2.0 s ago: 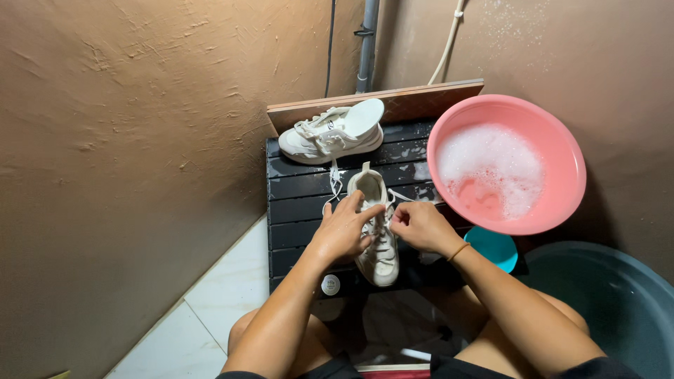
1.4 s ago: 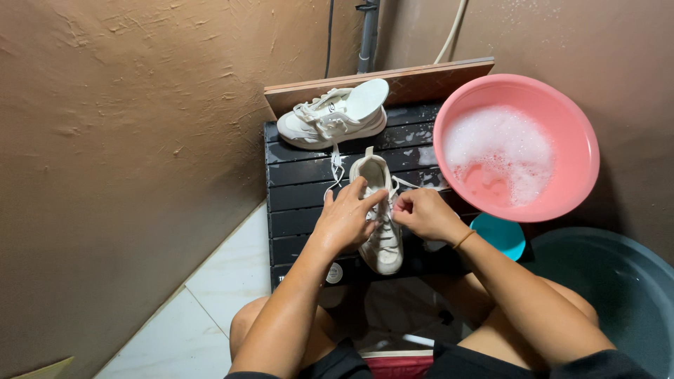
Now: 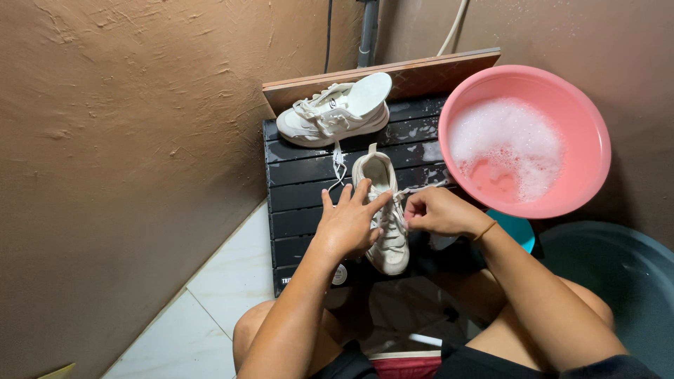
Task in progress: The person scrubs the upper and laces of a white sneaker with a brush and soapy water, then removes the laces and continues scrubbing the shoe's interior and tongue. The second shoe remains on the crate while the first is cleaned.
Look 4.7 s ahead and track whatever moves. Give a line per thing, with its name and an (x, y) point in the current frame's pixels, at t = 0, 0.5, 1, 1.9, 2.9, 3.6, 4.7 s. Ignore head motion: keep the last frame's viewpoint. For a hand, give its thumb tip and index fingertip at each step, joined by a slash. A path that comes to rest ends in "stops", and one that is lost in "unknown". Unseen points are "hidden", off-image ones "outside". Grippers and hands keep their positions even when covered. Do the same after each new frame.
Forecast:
white shoelace: (396, 218) (392, 216) (392, 217) (395, 219) (392, 223) (400, 219) (381, 218)
left hand: (380, 232)/(388, 195) (380, 232)/(388, 194) (381, 233)/(388, 195) (381, 235)/(388, 195) (381, 234)/(387, 195) (361, 210)/(357, 194) (371, 211)/(364, 208)
right hand: (407, 223)/(409, 223) (397, 214)/(403, 216) (397, 213)/(402, 215) (400, 216)/(406, 218) (394, 216)/(402, 218) (430, 180)/(433, 166) (382, 215)/(390, 215)

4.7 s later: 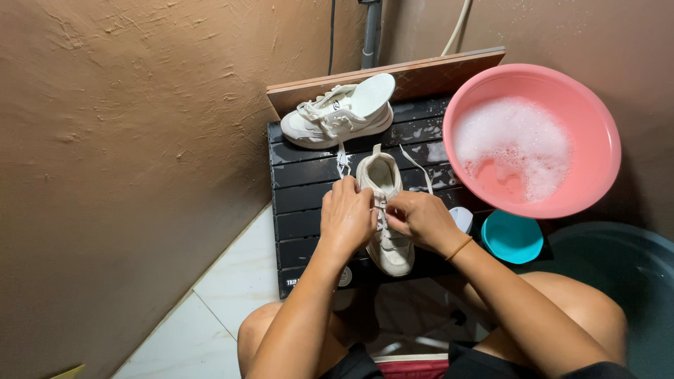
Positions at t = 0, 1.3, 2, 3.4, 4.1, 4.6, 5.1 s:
left hand: (374, 212)/(367, 209) (389, 225)/(383, 231) (388, 221)/(371, 225) (381, 227)/(374, 232) (376, 214)/(371, 201) (381, 222)/(382, 213) (384, 224)/(390, 212)
right hand: (385, 216)/(393, 216) (395, 205)/(404, 195) (395, 208)/(403, 197) (395, 208)/(403, 197) (402, 222)/(409, 197) (415, 207)/(410, 197) (399, 219)/(407, 202)

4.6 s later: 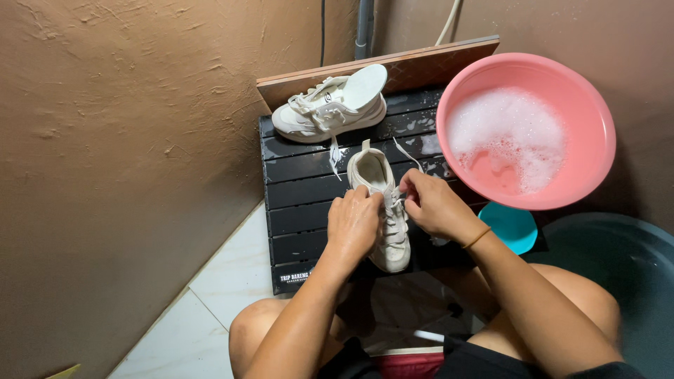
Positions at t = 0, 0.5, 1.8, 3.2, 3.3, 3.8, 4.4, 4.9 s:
left hand: (375, 217)/(376, 208) (378, 218)/(384, 207) (379, 215)/(378, 212) (385, 235)/(375, 233) (387, 225)/(375, 226) (388, 224)/(376, 223) stops
right hand: (409, 202)/(404, 191) (393, 214)/(401, 196) (398, 203)/(397, 190) (393, 206)/(394, 192) stops

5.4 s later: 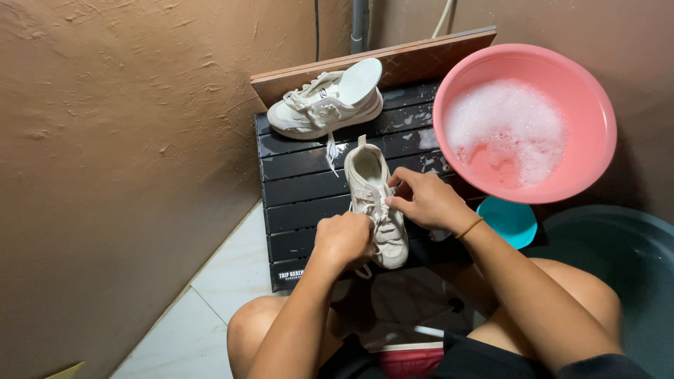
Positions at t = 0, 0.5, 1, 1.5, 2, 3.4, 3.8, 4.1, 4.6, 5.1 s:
left hand: (367, 239)/(362, 242) (372, 214)/(367, 181) (373, 201)/(366, 191) (355, 211)/(371, 191) (355, 219)/(367, 193) (350, 214)/(375, 189) (347, 213)/(376, 189) (353, 216)/(376, 188) stops
right hand: (390, 201)/(390, 189) (395, 211)/(399, 204) (386, 213)/(390, 211) (397, 207)/(403, 206) (393, 203)/(398, 200) (393, 217)/(399, 216) (391, 223)/(398, 224) (385, 217)/(388, 214) (401, 219)/(406, 216) (410, 232)/(412, 233)

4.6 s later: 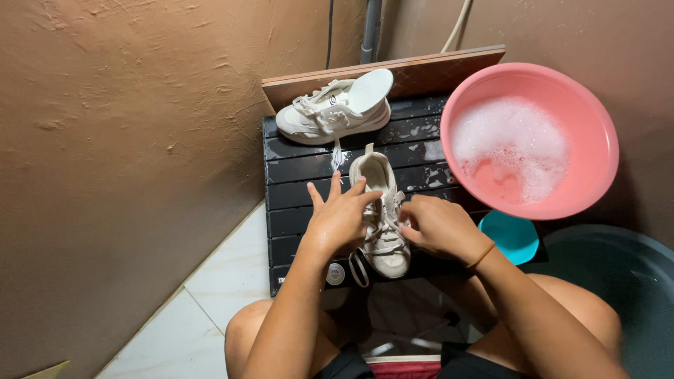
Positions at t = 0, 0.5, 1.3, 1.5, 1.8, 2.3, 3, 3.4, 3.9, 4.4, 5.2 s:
left hand: (363, 227)/(380, 196) (360, 224)/(380, 195) (356, 222)/(377, 194) (360, 223)/(378, 193) (371, 225)/(377, 191) (388, 230)/(380, 221) (371, 220)/(362, 222) (387, 225)/(381, 213) (385, 227)/(384, 216) (384, 228)/(387, 217) (375, 223)/(372, 226)
right hand: (405, 228)/(409, 225) (413, 241)/(415, 242) (410, 251)/(416, 254) (418, 238)/(426, 239) (428, 196)/(428, 183) (402, 218)/(407, 211) (401, 207)/(403, 188) (398, 210)/(393, 195) stops

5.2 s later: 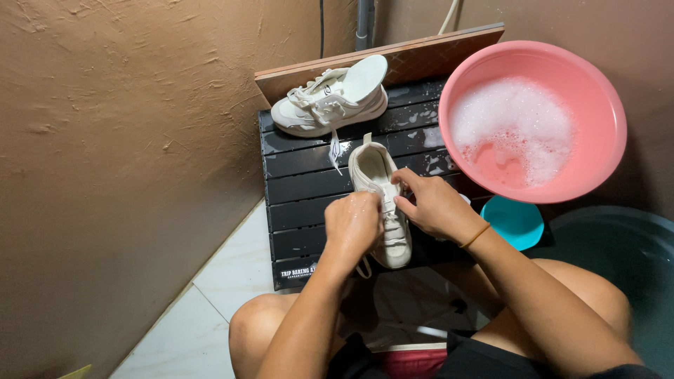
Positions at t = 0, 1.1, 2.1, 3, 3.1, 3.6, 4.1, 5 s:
white shoelace: (385, 217) (382, 216) (386, 219) (369, 219) (376, 219) (380, 221) (386, 223) (385, 226)
left hand: (375, 213)/(372, 217) (362, 211)/(360, 212) (379, 220)/(371, 214) (344, 192)/(337, 168) (361, 196)/(366, 169) (377, 204)/(370, 190) stops
right hand: (398, 199)/(394, 184) (397, 199)/(393, 183) (396, 200)/(393, 183) (394, 202)/(389, 180) (392, 205)/(392, 192) (387, 220)/(387, 215) (394, 229)/(400, 225) (390, 221)/(393, 219)

